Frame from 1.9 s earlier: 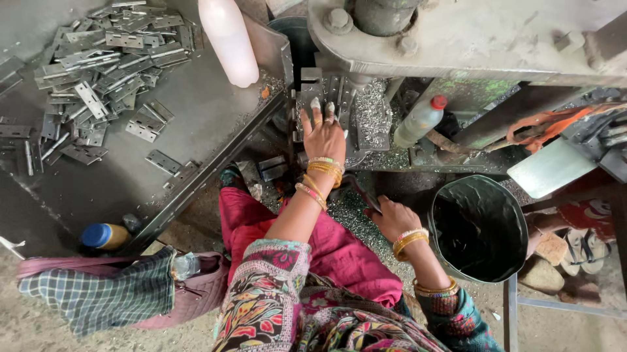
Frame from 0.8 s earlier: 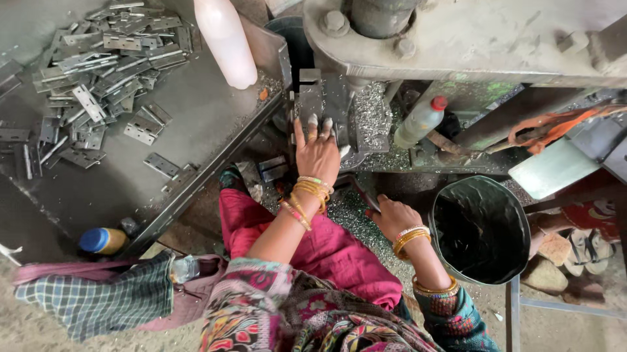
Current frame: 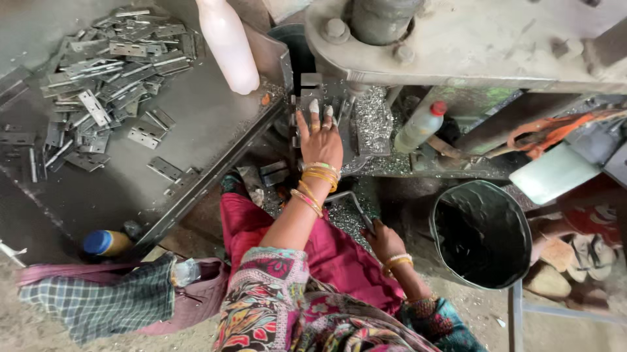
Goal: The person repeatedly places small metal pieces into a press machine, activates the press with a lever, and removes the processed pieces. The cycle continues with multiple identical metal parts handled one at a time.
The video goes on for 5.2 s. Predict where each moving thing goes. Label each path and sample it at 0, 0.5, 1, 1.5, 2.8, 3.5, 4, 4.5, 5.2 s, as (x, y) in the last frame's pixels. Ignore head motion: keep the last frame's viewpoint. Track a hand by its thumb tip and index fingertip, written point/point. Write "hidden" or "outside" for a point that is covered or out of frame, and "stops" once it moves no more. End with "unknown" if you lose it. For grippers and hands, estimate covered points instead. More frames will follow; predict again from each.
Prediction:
bent metal press lever: (362, 213) (361, 206) (363, 193) (365, 199) (363, 202) (375, 207) (373, 209) (369, 204) (370, 202)
steel hinge: (336, 115) (335, 102) (338, 125) (340, 133) (338, 105) hidden hidden hidden hidden
steel hinge: (165, 169) (165, 169) (165, 169) (165, 169) (165, 169) (159, 167) (170, 170) (178, 173) (349, 134)
steel hinge: (159, 120) (159, 120) (159, 120) (159, 120) (159, 120) (159, 120) (196, 130) (181, 145) (181, 145)
left hand: (329, 133)/(326, 118) (338, 123)/(334, 112) (346, 142)/(345, 137) (350, 149)/(333, 133) (333, 131)/(332, 124) (203, 159)/(177, 159) (187, 136)/(173, 127) (184, 161)/(161, 157) (342, 150)/(343, 138)
right hand: (357, 228)/(369, 226) (363, 226)/(374, 219) (370, 202)/(380, 187) (369, 213)/(384, 205) (369, 222)/(379, 218) (372, 230)/(384, 231) (381, 232)/(393, 224) (378, 229)/(387, 220) (374, 223)/(385, 207)

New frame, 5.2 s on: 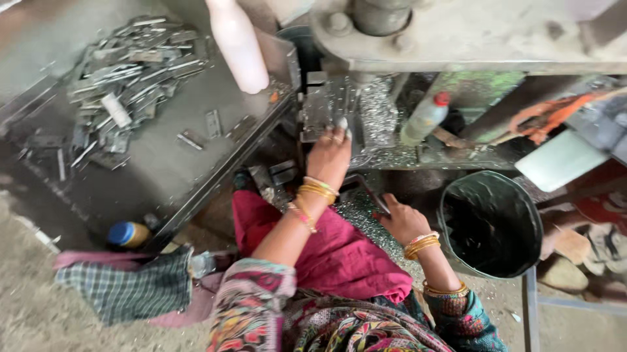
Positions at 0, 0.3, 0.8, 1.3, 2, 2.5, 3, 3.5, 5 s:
bent metal press lever: (371, 194) (367, 191) (367, 196) (368, 204) (367, 202) (364, 211) (364, 187) (367, 192) (367, 203)
steel hinge: (343, 125) (340, 132) (339, 128) (339, 120) (340, 115) (337, 106) (341, 157) (344, 150) (337, 107)
left hand: (340, 144)/(341, 132) (349, 150)/(335, 134) (342, 147)/(333, 136) (346, 135)/(334, 121) (338, 129)/(335, 119) (338, 121)/(336, 107) (344, 160)/(343, 151) (341, 158)/(339, 147) (335, 127)/(333, 117)
right hand: (375, 214)/(386, 198) (373, 213)/(385, 204) (373, 220)/(385, 217) (369, 221)/(379, 217) (374, 224)/(387, 220) (370, 227)/(381, 221) (374, 190)/(386, 180) (369, 203)/(385, 189) (373, 228)/(385, 224)

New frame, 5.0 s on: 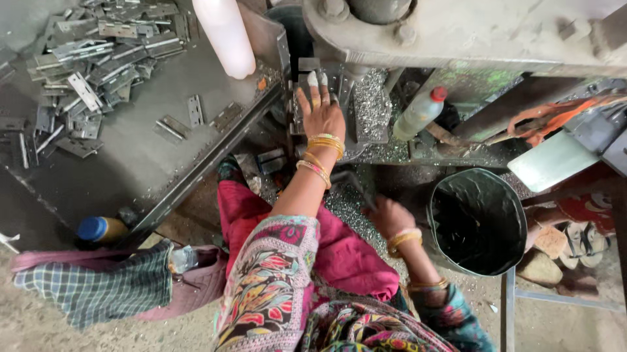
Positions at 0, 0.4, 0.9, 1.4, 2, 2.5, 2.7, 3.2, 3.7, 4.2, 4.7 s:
bent metal press lever: (361, 191) (364, 196) (363, 190) (381, 168) (356, 170) (362, 195) (360, 197) (364, 193) (362, 189) (362, 175) (363, 175)
steel hinge: (226, 116) (226, 116) (225, 109) (297, 154) (328, 114) (337, 114) (336, 111) (340, 104) (339, 82) (333, 137) (341, 124)
left hand: (332, 111)/(330, 100) (288, 110)/(283, 93) (228, 117)/(211, 106) (306, 156)/(298, 137) (338, 134)/(334, 113) (341, 130)/(333, 122) (338, 127)/(335, 113) (334, 117)/(331, 102) (333, 110)/(334, 101) (336, 150)/(338, 140) (340, 137)/(332, 131)
right hand: (366, 216)/(378, 212) (372, 220)/(380, 212) (369, 215)/(381, 211) (310, 181)/(312, 152) (371, 184)/(381, 173) (369, 214)/(380, 204) (366, 217)/(378, 218) (367, 210)/(380, 209) (368, 210)/(381, 209) (376, 173)/(386, 163) (365, 189)/(384, 182)

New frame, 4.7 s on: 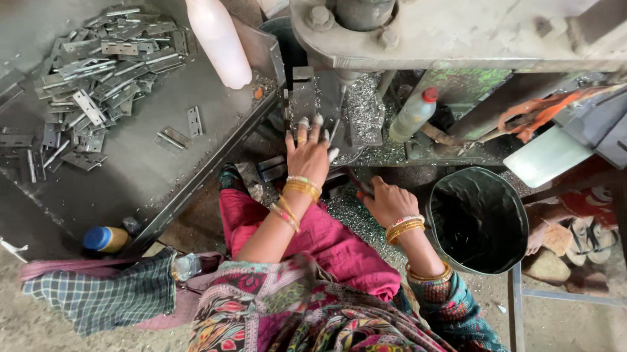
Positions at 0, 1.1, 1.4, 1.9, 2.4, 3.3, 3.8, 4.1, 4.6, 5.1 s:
bent metal press lever: (357, 182) (358, 199) (360, 204) (358, 203) (373, 165) (359, 207) (357, 206) (357, 205) (359, 213) (358, 191)
steel hinge: (331, 133) (324, 105) hidden hidden hidden hidden hidden hidden hidden hidden
steel hinge: (195, 121) (195, 121) (195, 121) (204, 126) (290, 149) (321, 117) (323, 111) (324, 109) (330, 123) (337, 139)
left hand: (332, 146)/(324, 140) (319, 126)/(318, 112) (310, 120)/(306, 108) (213, 139)/(197, 128) (296, 154)/(285, 140) (337, 133)/(324, 126) (327, 125)/(323, 110) (323, 129)/(322, 113) (328, 125)/(327, 110) (340, 144)/(337, 135)
right hand: (359, 195)/(377, 187) (366, 225)/(375, 224) (364, 225)/(375, 223) (363, 222)/(375, 218) (307, 164)/(311, 151) (364, 223)/(375, 221) (362, 221)/(373, 219) (362, 226)/(375, 227) (359, 228)/(373, 229) (362, 209)/(378, 199)

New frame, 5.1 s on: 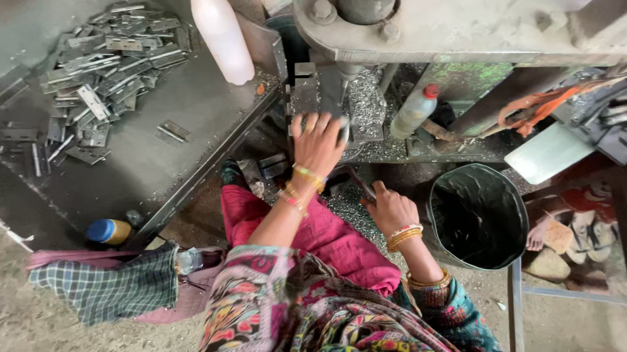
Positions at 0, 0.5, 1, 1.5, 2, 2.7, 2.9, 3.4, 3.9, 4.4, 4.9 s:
bent metal press lever: (360, 183) (356, 186) (358, 193) (360, 198) (359, 197) (357, 200) (363, 193) (363, 191) (356, 190) (363, 185) (359, 192)
steel hinge: (341, 127) (328, 134) (327, 108) (331, 104) (326, 93) hidden hidden hidden hidden hidden hidden
steel hinge: (173, 132) (173, 132) (173, 132) (173, 132) (173, 132) (176, 133) (201, 122) (335, 127) (316, 107) (322, 102) (322, 93)
left hand: (342, 136)/(340, 127) (325, 149)/(324, 140) (334, 123)/(324, 115) (327, 116)/(325, 98) (327, 115)/(326, 109) (192, 134)/(184, 129) (203, 128)/(203, 119) (342, 144)/(327, 132) (332, 126)/(325, 116) (327, 122)/(325, 117) (327, 121)/(325, 110)
right hand: (364, 201)/(379, 191) (363, 206)/(378, 196) (362, 212)/(372, 208) (359, 213)/(371, 212) (361, 218)/(373, 216) (362, 219)/(374, 218) (365, 218)/(376, 214) (367, 208)/(381, 204) (363, 211)/(376, 210) (371, 210)/(382, 207) (362, 211)/(373, 211)

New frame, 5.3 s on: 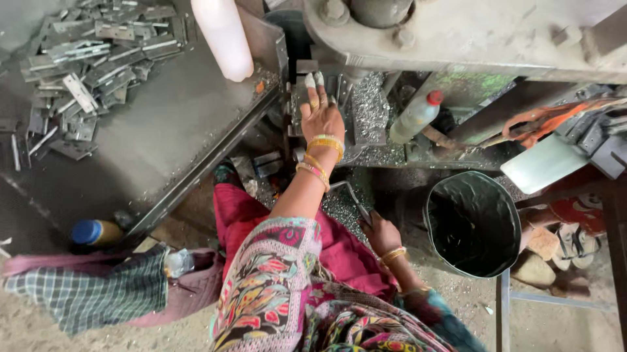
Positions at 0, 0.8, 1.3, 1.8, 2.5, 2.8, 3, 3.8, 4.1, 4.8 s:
bent metal press lever: (357, 202) (365, 182) (354, 183) (358, 196) (362, 191) (358, 197) (368, 200) (357, 171) (377, 183) (377, 183)
steel hinge: (335, 90) (344, 114) (330, 111) (334, 105) (336, 94) hidden hidden hidden hidden hidden
steel hinge: hidden hidden hidden hidden hidden hidden hidden (173, 112) (278, 166) (320, 166)
left hand: (329, 114)/(330, 107) (351, 123)/(348, 119) (337, 125)/(325, 115) (334, 123)/(329, 111) (331, 117)/(330, 103) (337, 109)/(337, 96) (297, 117)/(293, 105) (169, 122)/(160, 115) (276, 175)/(269, 175) (317, 169)/(313, 163)
right hand: (364, 218)/(372, 214) (375, 190)/(384, 177) (366, 200)/(381, 188) (364, 216)/(369, 216) (367, 214)/(379, 214) (361, 223)/(370, 220) (386, 217)/(393, 206) (374, 169)/(384, 168) (299, 195)/(291, 166) (323, 196)/(325, 174)

